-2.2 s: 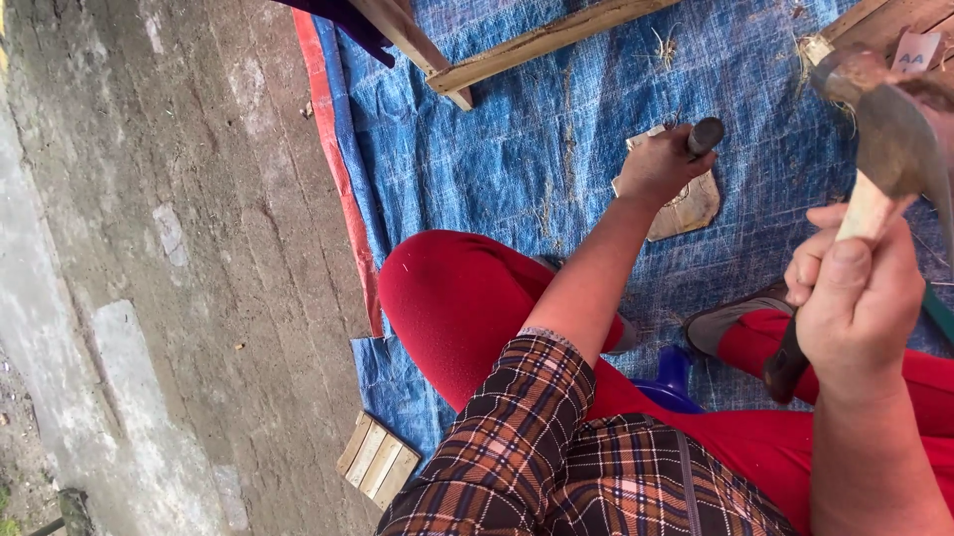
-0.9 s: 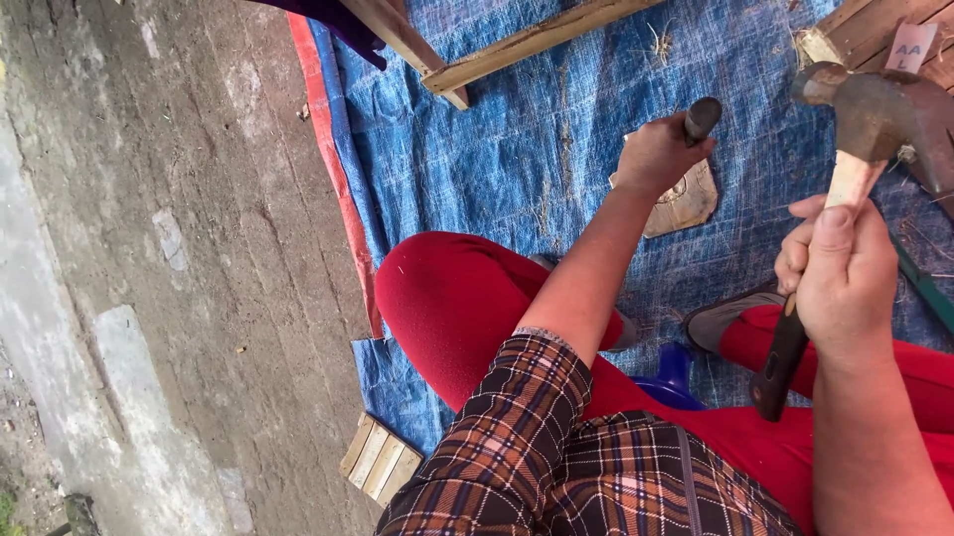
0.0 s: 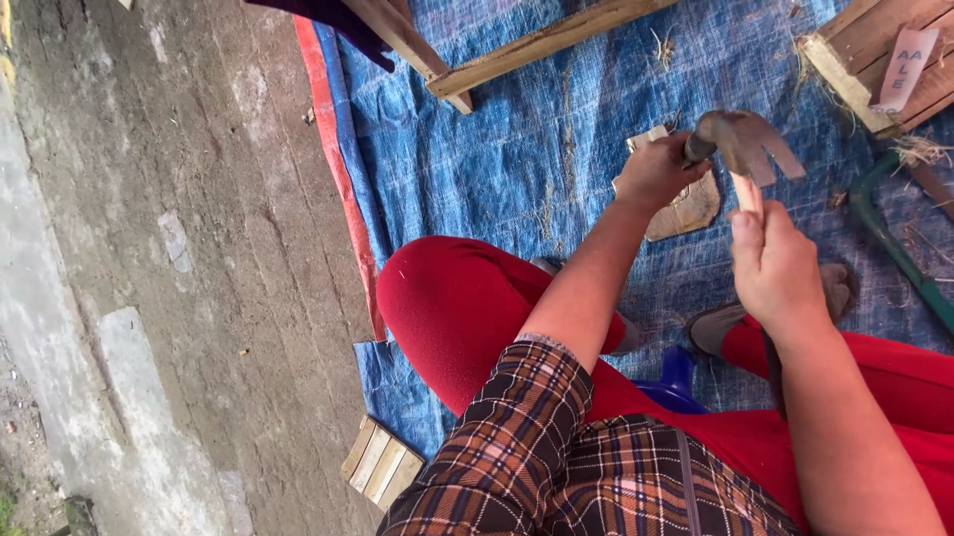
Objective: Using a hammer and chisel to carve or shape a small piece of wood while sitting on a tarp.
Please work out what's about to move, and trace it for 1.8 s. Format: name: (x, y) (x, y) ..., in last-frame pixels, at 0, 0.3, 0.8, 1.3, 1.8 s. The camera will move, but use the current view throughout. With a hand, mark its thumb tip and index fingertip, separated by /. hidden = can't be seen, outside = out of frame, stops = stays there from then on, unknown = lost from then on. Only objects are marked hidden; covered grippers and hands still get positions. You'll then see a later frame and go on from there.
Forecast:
claw hammer with wooden handle: (750, 208) (802, 199) (815, 201) (784, 215) (745, 214)
right hand: (746, 217)/(743, 220) (792, 211)/(770, 213) (805, 213)/(781, 215) (777, 228)/(759, 207) (738, 221)/(738, 215)

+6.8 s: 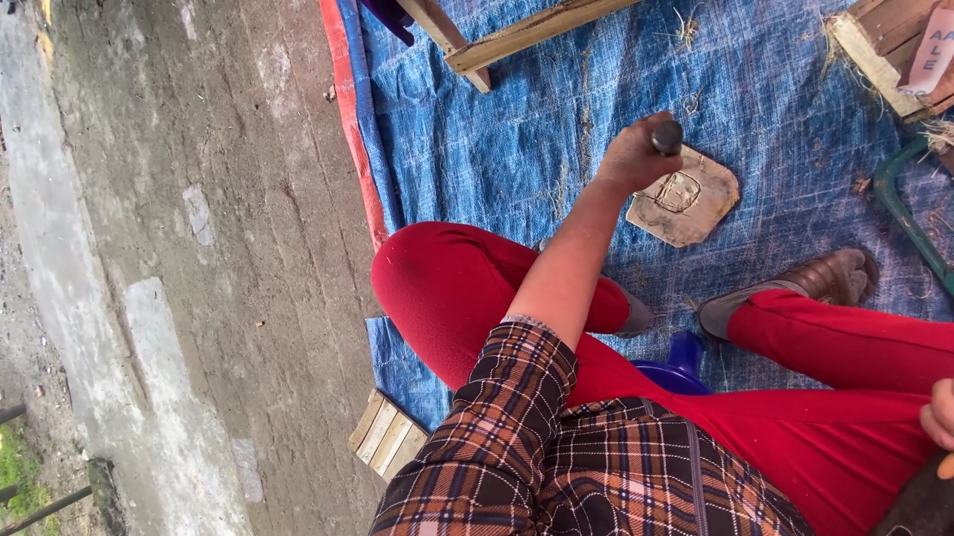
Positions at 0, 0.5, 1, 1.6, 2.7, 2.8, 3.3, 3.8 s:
claw hammer with wooden handle: hidden hidden hidden (742, 218) (768, 198) (794, 212) (816, 260) (879, 289)
dark metal chisel: (663, 146) (659, 146) (692, 147) (689, 154) (699, 145) (697, 147) (668, 132) (689, 130)
left hand: (686, 159)/(673, 136) (675, 164)/(676, 133) (688, 168)/(703, 142) (685, 175)/(698, 148) (688, 169)/(690, 141) (688, 170)/(689, 144) (672, 155)/(666, 121) (693, 157)/(690, 140)

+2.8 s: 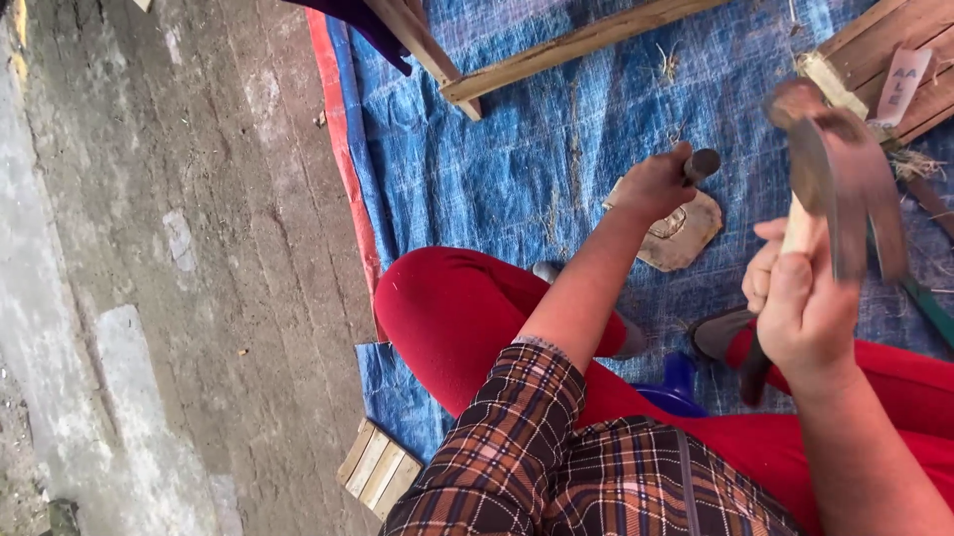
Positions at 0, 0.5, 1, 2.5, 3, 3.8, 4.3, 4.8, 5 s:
claw hammer with wooden handle: (801, 235) (821, 281) (883, 310) (772, 247) (837, 257) (839, 256) (843, 259) (836, 253) (825, 274)
dark metal chisel: (695, 170) (665, 155) (686, 153) (712, 181) (700, 173) (663, 156) (674, 159) (691, 175) (702, 180)
left hand: (686, 192)/(686, 166) (669, 177)/(662, 144) (691, 180)/(687, 163) (697, 202)/(705, 173) (691, 192)/(692, 168) (676, 174)/(681, 154) (684, 180)/(689, 160) (695, 193)/(695, 167) (698, 198)/(698, 175)
right hand: (788, 250)/(766, 231) (825, 291)/(779, 282) (904, 308)/(838, 300) (772, 252)/(743, 253) (856, 251)/(796, 250) (857, 245)/(797, 249) (863, 246)/(802, 248) (846, 250)/(796, 249) (831, 288)/(786, 258)

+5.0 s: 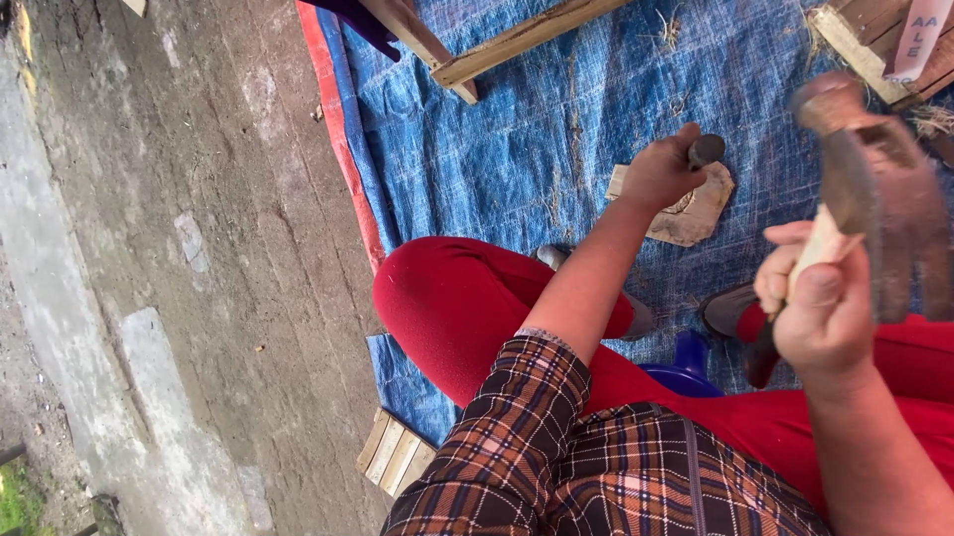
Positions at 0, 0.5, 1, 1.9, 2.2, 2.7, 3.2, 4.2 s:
claw hammer with wooden handle: (820, 250) (759, 222) (745, 225) (836, 233) (838, 230) (846, 225) (770, 227) (817, 222)
dark metal chisel: (699, 155) (705, 153) (698, 154) (666, 140) (683, 145) (693, 151) (713, 159) (664, 137)
left hand: (696, 175)/(695, 150) (698, 176)/(698, 149) (694, 177)/(692, 153) (676, 162)/(687, 135) (696, 170)/(702, 137) (697, 172)/(703, 139) (706, 180)/(710, 156) (666, 144)/(645, 134)
right hand: (824, 265)/(780, 235) (756, 236)/(734, 227) (745, 224)/(718, 230) (854, 216)/(798, 216) (856, 213)/(801, 214) (867, 212)/(808, 213) (766, 235)/(740, 226) (831, 217)/(782, 219)

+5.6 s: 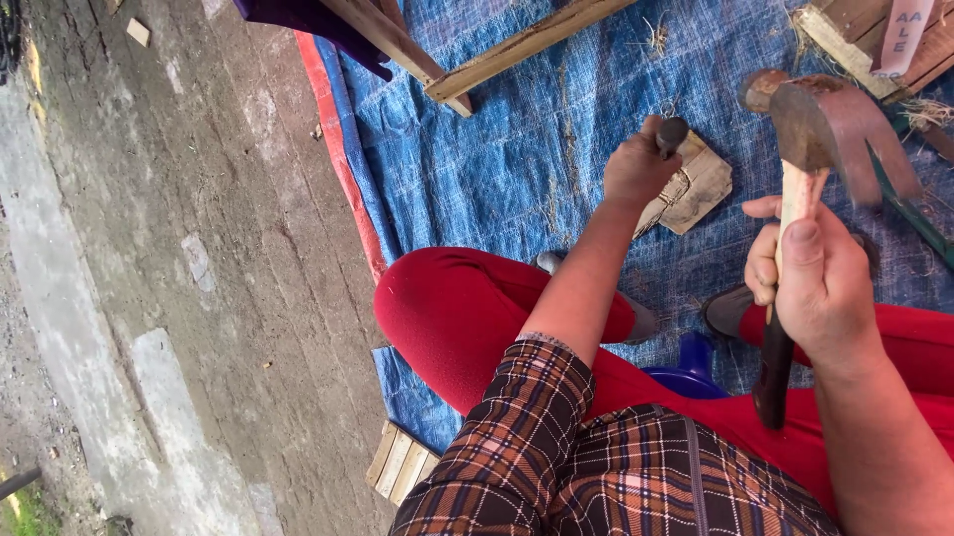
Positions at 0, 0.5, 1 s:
claw hammer with wooden handle: (796, 211) (761, 214) (750, 219)
right hand: (798, 216)/(754, 210) (761, 223)/(730, 206) (749, 225)/(717, 210)

